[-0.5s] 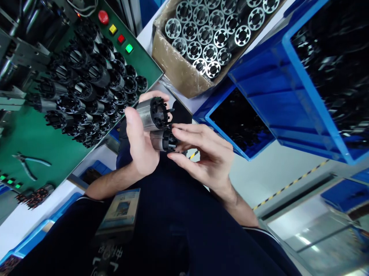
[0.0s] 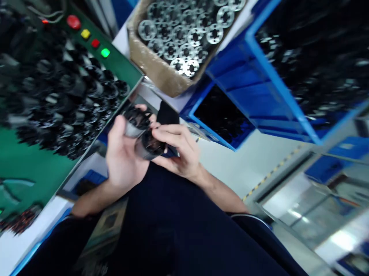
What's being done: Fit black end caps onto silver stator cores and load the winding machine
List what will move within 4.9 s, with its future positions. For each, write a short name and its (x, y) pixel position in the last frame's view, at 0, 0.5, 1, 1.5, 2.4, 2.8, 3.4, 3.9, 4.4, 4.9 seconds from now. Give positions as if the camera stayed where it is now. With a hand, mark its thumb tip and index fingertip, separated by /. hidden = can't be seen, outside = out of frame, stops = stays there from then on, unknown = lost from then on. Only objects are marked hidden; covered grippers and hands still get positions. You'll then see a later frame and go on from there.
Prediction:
silver stator core: (134, 123) (150, 140) (155, 142) (167, 146) (161, 143) (163, 143) (160, 144) (163, 140) (162, 141) (149, 131)
silver stator core: (145, 147) (157, 162) (155, 156) (165, 161) (162, 164) (163, 164) (162, 165) (163, 161) (164, 162) (152, 152)
black end cap: (139, 117) hidden hidden hidden (149, 138) (153, 140) (150, 142) hidden hidden hidden
black end cap: hidden hidden hidden (223, 123) (172, 147) (175, 148) (169, 149) (171, 138) (167, 142) (152, 130)
black end cap: hidden hidden hidden (224, 132) (182, 162) (185, 165) (180, 168) (187, 152) (186, 155) (180, 146)
left hand: (119, 108)/(142, 112) (150, 123)/(161, 140) (158, 131)/(159, 135) (170, 134)/(172, 136) (159, 137)/(170, 132) (171, 140)/(177, 131) (160, 140)/(177, 130) (162, 124)/(177, 130) (159, 122)/(175, 131) (154, 116)/(157, 123)
right hand: (142, 163)/(144, 139) (160, 162)/(160, 148) (226, 131)/(216, 126) (220, 124)/(217, 118) (164, 166)/(176, 140) (166, 168)/(177, 142) (171, 161)/(168, 145) (170, 154)/(172, 138) (168, 151)/(164, 144) (179, 158)/(176, 142)

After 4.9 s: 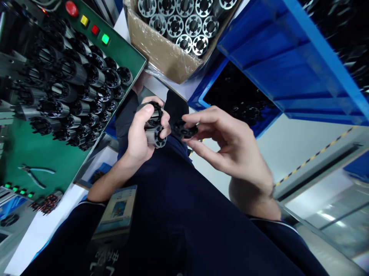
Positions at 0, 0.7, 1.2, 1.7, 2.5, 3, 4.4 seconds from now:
silver stator core: (152, 115) (138, 114) (141, 120) (146, 123) (144, 109) (138, 142) hidden
silver stator core: (156, 137) (152, 140) (151, 141) (153, 144) (152, 136) (146, 167) hidden
black end cap: (155, 113) (151, 114) (153, 119) (156, 122) (151, 108) hidden hidden
black end cap: (186, 129) (163, 139) (163, 140) (164, 143) (161, 135) hidden hidden
left hand: (155, 95)/(160, 106) (131, 112)/(156, 105) (119, 103)/(156, 110) (126, 101)/(162, 113) (114, 84)/(153, 103) (129, 138)/(157, 131) (91, 142)/(68, 127)
right hand: (185, 144)/(180, 123) (160, 156)/(167, 130) (158, 156)/(164, 133) (160, 161)/(159, 137) unknown

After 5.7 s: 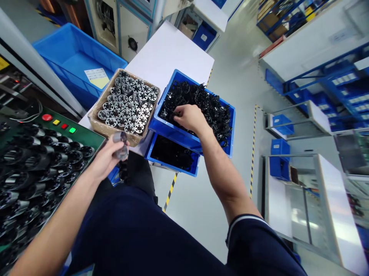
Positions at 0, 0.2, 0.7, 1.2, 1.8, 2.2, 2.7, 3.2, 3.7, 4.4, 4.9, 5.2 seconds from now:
silver stator core: (119, 140) (117, 173) (115, 195) (107, 193) (103, 201) (98, 203) (103, 201) (100, 195) (100, 196) (88, 191) (87, 189) (89, 188)
silver stator core: (122, 153) (116, 188) (115, 211) (108, 211) (106, 220) (100, 222) (105, 219) (106, 216) (103, 215) (99, 207) stops
black end cap: hidden hidden hidden (191, 122) (113, 201) (108, 202) (111, 200) (109, 192) (105, 196) (96, 189) (96, 186) (98, 184)
black end cap: hidden hidden hidden (196, 125) (126, 214) (120, 218) (126, 214) (125, 206) (123, 204) (132, 185) (119, 201) (112, 199)
left hand: (128, 143)/(124, 139) (118, 169)/(123, 174) (119, 192)/(125, 185) (98, 187)/(116, 181) (97, 200)/(116, 177) (94, 208)/(113, 180) (96, 206)/(116, 180) (94, 192)/(114, 181) (92, 191)/(114, 185) (88, 185)/(101, 180) (88, 187)/(101, 177) (90, 187)/(102, 175)
right hand: (175, 118)/(173, 115) (177, 122)/(174, 118) (176, 121)/(168, 119) (180, 127)/(186, 125) (112, 219)/(110, 192) (107, 221)/(104, 198) (110, 218)/(109, 193) (108, 204)/(108, 186) (103, 206)/(107, 192) (120, 185)/(115, 180) (118, 198)/(114, 195) (119, 198)/(109, 197)

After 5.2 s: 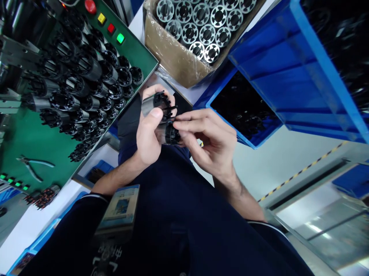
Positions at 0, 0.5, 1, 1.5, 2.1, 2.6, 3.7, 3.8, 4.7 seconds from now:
silver stator core: (150, 107) (152, 109) (144, 119) (162, 132) (171, 136) (190, 126) (194, 134) (190, 133) (173, 115)
silver stator core: (162, 133) (159, 133) (159, 147) (159, 146) (167, 150) (189, 147) (192, 156) (190, 155) (174, 140)
black end cap: (163, 105) (161, 104) hidden hidden hidden hidden (184, 130) (179, 131) hidden
black end cap: hidden hidden hidden hidden hidden (204, 130) (206, 141) (201, 137) (182, 114)
black end cap: hidden hidden hidden hidden hidden (222, 121) (216, 128) (211, 126) (187, 142)
left hand: (158, 101)/(165, 95) (145, 93)/(158, 97) (145, 98)/(155, 102) (158, 121)/(168, 128) (176, 127)/(175, 130) (196, 117)/(196, 116) (200, 139)/(209, 123) (201, 139)/(204, 121) (173, 89)/(186, 109)
right hand: (179, 135)/(171, 129) (164, 148)/(164, 127) (153, 156)/(155, 138) (260, 122)/(260, 108) (254, 121)/(245, 114) (219, 127)/(217, 122) (206, 139)/(204, 129) (202, 137)/(204, 126) (189, 138)/(188, 137)

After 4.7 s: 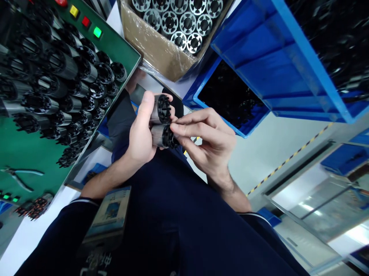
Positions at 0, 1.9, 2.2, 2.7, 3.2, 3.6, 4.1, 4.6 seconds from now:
silver stator core: (155, 110) (16, 161) (44, 149) hidden hidden hidden hidden hidden
black end cap: (164, 109) (4, 167) hidden hidden hidden hidden hidden hidden
left hand: (148, 82)/(168, 103) (23, 153)/(13, 152) (51, 144)/(45, 143) (53, 153)/(62, 144) (57, 123)/(40, 94) outside outside outside
right hand: (172, 133)/(169, 131) (176, 122)/(172, 105) (150, 146)/(134, 141) unknown

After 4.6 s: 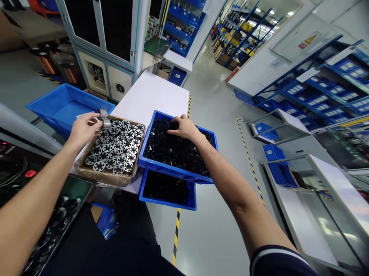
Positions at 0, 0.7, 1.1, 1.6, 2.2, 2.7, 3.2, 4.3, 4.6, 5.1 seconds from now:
silver stator core: (103, 115) (100, 263) (103, 267) outside outside outside outside outside (73, 270) (79, 272)
silver stator core: (106, 123) outside outside outside outside outside outside outside outside outside
black end cap: hidden hidden hidden (178, 140) outside outside outside (73, 271) (83, 262) (88, 265)
left hand: (104, 122)/(102, 120) (91, 262)/(106, 265) (101, 268)/(113, 260) (93, 272)/(114, 253) outside/(99, 258) outside/(100, 253) outside/(110, 264) (34, 275)/(84, 251) (30, 273)/(91, 245) (47, 271)/(98, 245)
right hand: (167, 132)/(171, 121) (165, 142)/(163, 135) (165, 137)/(169, 134) (172, 140)/(170, 136) outside outside outside outside outside outside

